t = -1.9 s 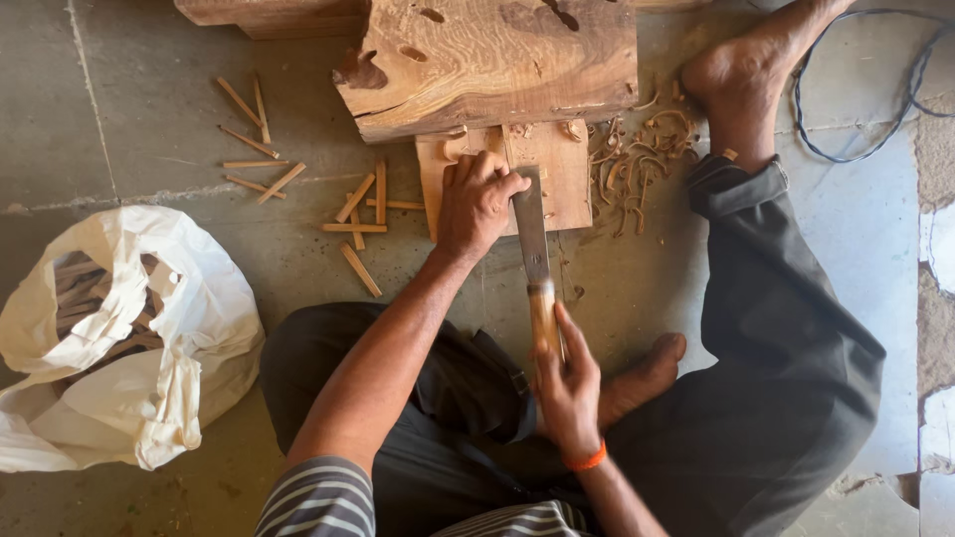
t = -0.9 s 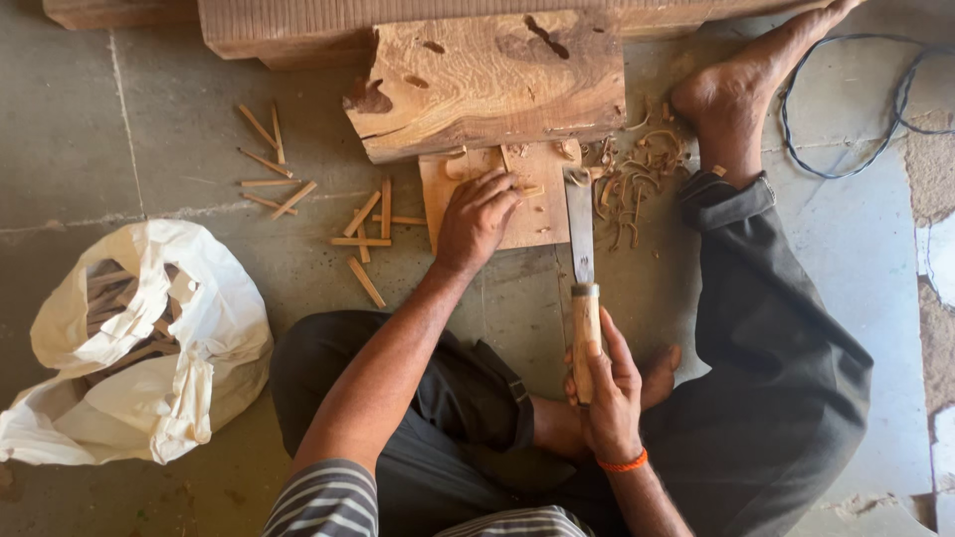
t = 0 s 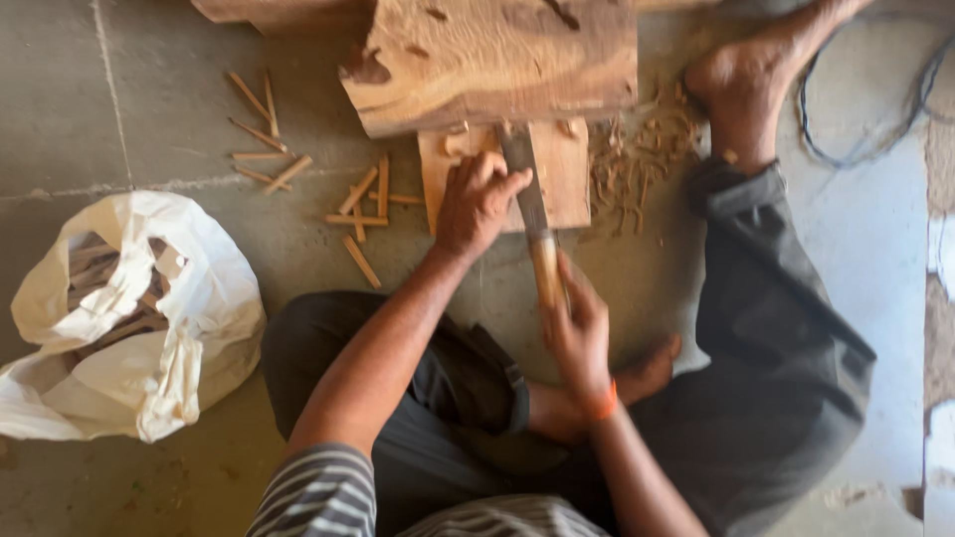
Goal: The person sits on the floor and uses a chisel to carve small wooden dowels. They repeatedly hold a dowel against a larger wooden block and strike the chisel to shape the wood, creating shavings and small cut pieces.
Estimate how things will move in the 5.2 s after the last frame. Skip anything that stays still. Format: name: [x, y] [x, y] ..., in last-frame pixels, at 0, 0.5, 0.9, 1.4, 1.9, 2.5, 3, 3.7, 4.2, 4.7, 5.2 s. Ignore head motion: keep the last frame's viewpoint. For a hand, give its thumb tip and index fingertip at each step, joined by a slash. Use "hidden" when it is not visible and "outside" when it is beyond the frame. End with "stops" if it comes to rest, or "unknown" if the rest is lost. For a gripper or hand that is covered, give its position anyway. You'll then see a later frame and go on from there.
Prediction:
wide chisel with wooden handle: [540, 239] [541, 246] [584, 276] [557, 284] [539, 258] [569, 290] [539, 236] [575, 250] [582, 292] [575, 288] [551, 283]
small wooden dowel: [508, 152] [506, 150] [504, 149] [506, 149] [506, 151] [506, 153] [505, 153] [505, 151] [509, 179] [511, 155] [506, 148]
left hand: [513, 191]/[526, 184] [511, 191]/[524, 182] [514, 193]/[521, 178] [511, 185]/[518, 179] [509, 186]/[518, 180] [516, 193]/[513, 175] [510, 190]/[517, 181] [508, 175]/[501, 165] [491, 155]/[487, 158] [522, 202]/[520, 190] [513, 188]/[519, 179]
right hand: [545, 304]/[556, 262] [547, 299]/[558, 261] [593, 340]/[600, 303] [565, 345]/[579, 306] [538, 298]/[555, 261] [576, 349]/[589, 310] [548, 299]/[560, 264] [579, 318]/[587, 279] [590, 354]/[598, 316] [579, 353]/[595, 314] [558, 346]/[574, 309]

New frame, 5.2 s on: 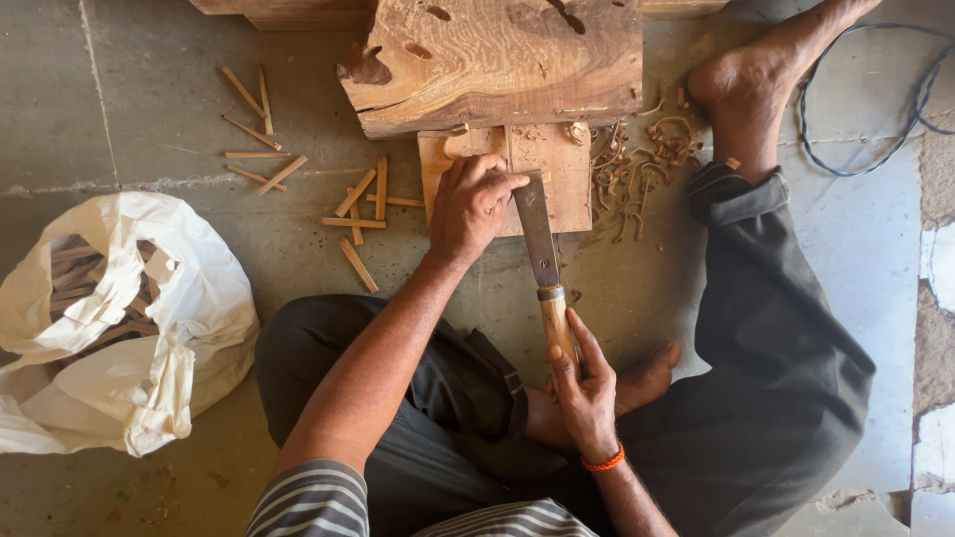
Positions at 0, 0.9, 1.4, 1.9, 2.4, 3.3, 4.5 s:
wide chisel with wooden handle: [549, 288] [537, 255] [535, 244] [569, 284] [541, 254] [533, 246] [566, 312]
small wooden dowel: [509, 146] [509, 140] [511, 143] [514, 146] [489, 170] [446, 212] [513, 165]
left hand: [514, 188]/[520, 179] [513, 188]/[523, 175] [510, 198]/[522, 175] [521, 191]/[521, 176] [517, 188]/[528, 176] [513, 189]/[528, 181] [478, 153]/[480, 156]
right hand: [554, 352]/[571, 315] [539, 316]/[557, 279] [535, 304]/[554, 269] [572, 344]/[584, 306] [544, 317]/[559, 281] [538, 304]/[552, 268] [565, 368]/[578, 333]

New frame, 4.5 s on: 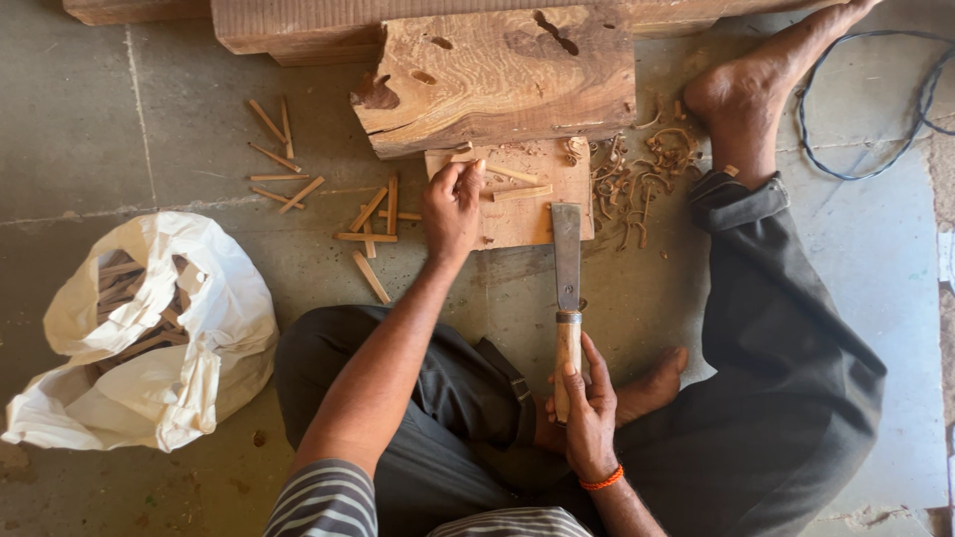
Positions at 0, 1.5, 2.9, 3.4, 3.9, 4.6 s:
wide chisel with wooden handle: [569, 313] [581, 291] [540, 282] [535, 249] [538, 249] [562, 273]
small wooden dowel: [510, 173] [523, 158] [508, 160] hidden hidden [507, 170]
left hand: [476, 164]/[478, 167] [530, 204]/[528, 178] [503, 193]/[521, 179] [505, 199]/[520, 182] [509, 202]/[521, 188] [518, 204]/[513, 165]
right hand: [570, 367]/[582, 334] [585, 351]/[600, 317] [543, 338]/[560, 305] [541, 315]/[555, 280] [543, 304]/[556, 271] [564, 329]/[574, 294]

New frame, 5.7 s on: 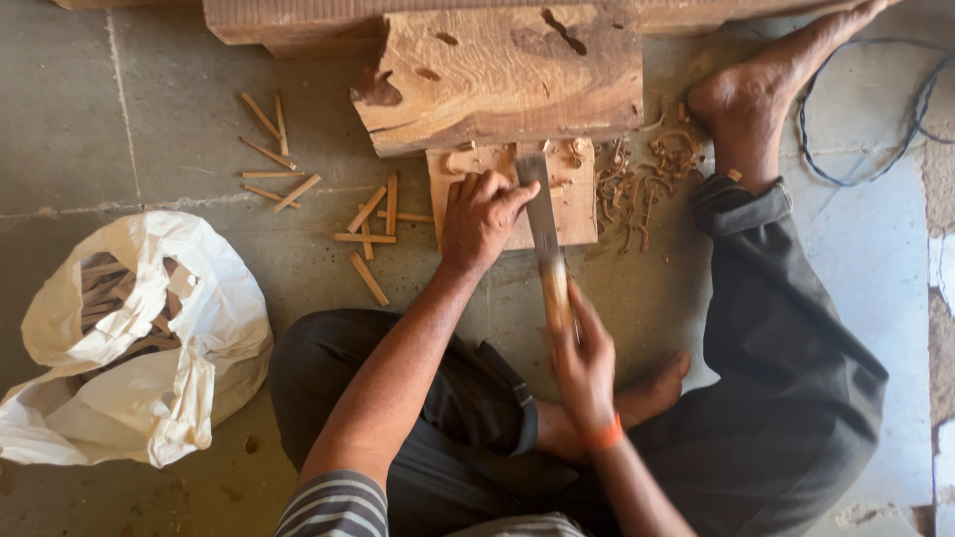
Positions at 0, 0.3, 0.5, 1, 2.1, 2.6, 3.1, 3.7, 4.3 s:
wide chisel with wooden handle: [549, 257] [555, 283] [544, 246] [664, 290] [575, 324] [680, 326] [571, 308] stops
small wooden dowel: [517, 160] [517, 158] [503, 153] [463, 138] [342, 172] stops
left hand: [522, 201]/[532, 188] [512, 201]/[530, 199] [514, 200]/[527, 186] [442, 166]/[436, 154] [555, 206]/[550, 195] [653, 198]/[660, 184] [500, 195]/[504, 171] [509, 196]/[507, 190] [360, 206]/[356, 199]
right hand: [553, 321]/[568, 285] [559, 341]/[573, 305] [545, 311]/[561, 277] [647, 352]/[665, 319] [584, 387]/[585, 351] [663, 389]/[673, 351] [577, 365]/[586, 330] stops

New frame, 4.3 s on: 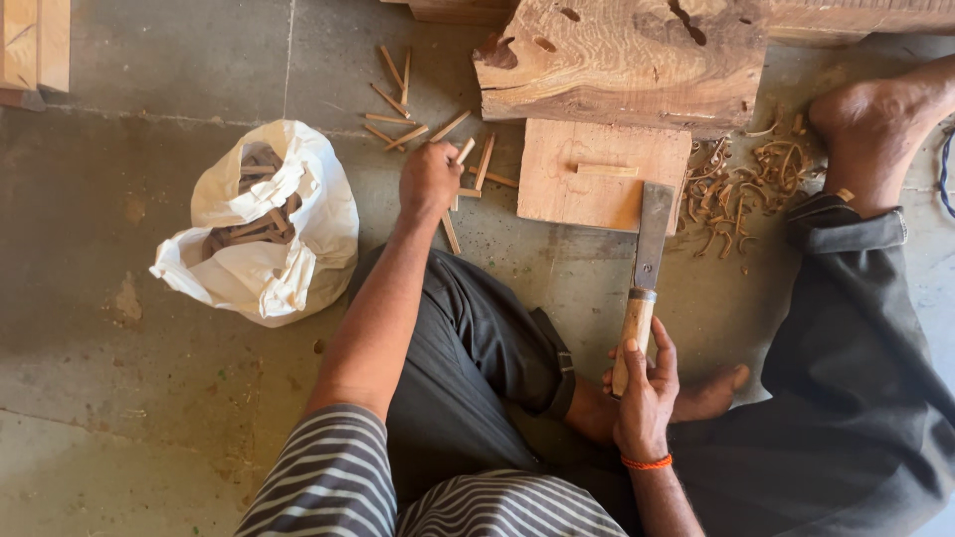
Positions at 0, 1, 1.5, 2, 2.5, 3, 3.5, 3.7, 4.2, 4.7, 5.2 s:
wide chisel with wooden handle: [643, 291] [646, 293] [648, 295] [650, 295] [655, 293] [624, 284] [620, 250] [613, 228] [656, 277] [639, 283] [631, 286]
small wooden dowel: [461, 155] [530, 148] [563, 157] [613, 140] [608, 146] [609, 137] stops
left hand: [463, 162]/[460, 156] [524, 154]/[529, 138] [558, 136]/[559, 122] [624, 177]/[636, 162] [611, 185]/[616, 153] [595, 180]/[611, 143] [598, 176]/[616, 170] [600, 173]/[613, 168] [607, 178]/[622, 166] [613, 182]/[621, 160] [602, 175]/[615, 156]
right hand: [631, 345]/[650, 318] [636, 345]/[654, 319] [636, 349]/[655, 322] [639, 348]/[658, 322] [643, 349]/[666, 322] [624, 343]/[642, 309] [616, 296]/[634, 269] [611, 270]/[627, 245] [651, 336]/[669, 304] [636, 343]/[657, 312] [629, 345]/[647, 315]

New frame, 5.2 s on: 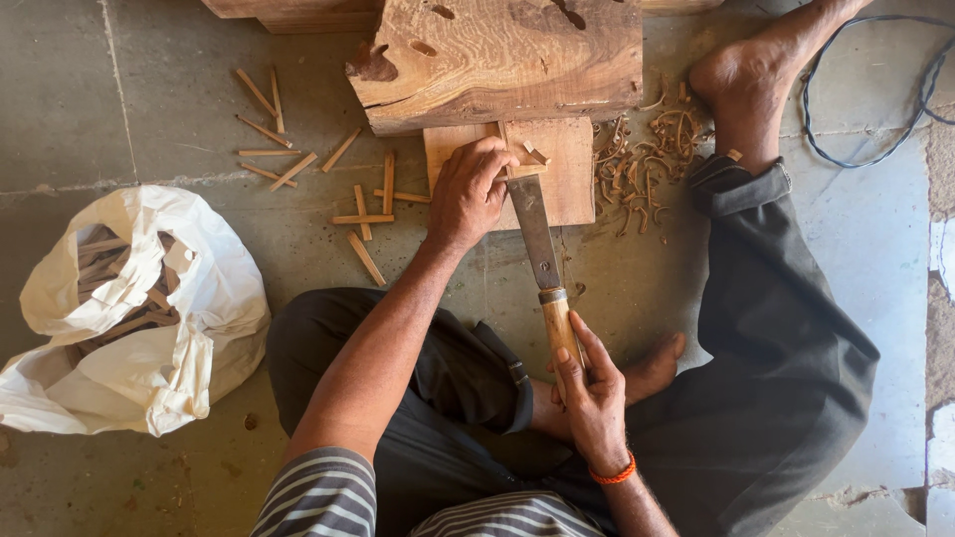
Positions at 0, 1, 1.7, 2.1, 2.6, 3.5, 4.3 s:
wide chisel with wooden handle: [551, 292] [540, 258] [557, 244] [568, 259] [585, 282] [552, 294] [551, 294]
left hand: [501, 180]/[509, 161] [500, 179]/[513, 184] [510, 184]/[509, 169] [508, 181]/[517, 172] [515, 188]/[520, 171] [501, 185]/[516, 156] [506, 182]/[518, 163]
right hand: [559, 355]/[571, 318] [544, 331]/[557, 297] [563, 300]/[574, 267] [575, 317]/[591, 285] [595, 340]/[607, 307] [566, 355]/[575, 319] [565, 354]/[575, 320]

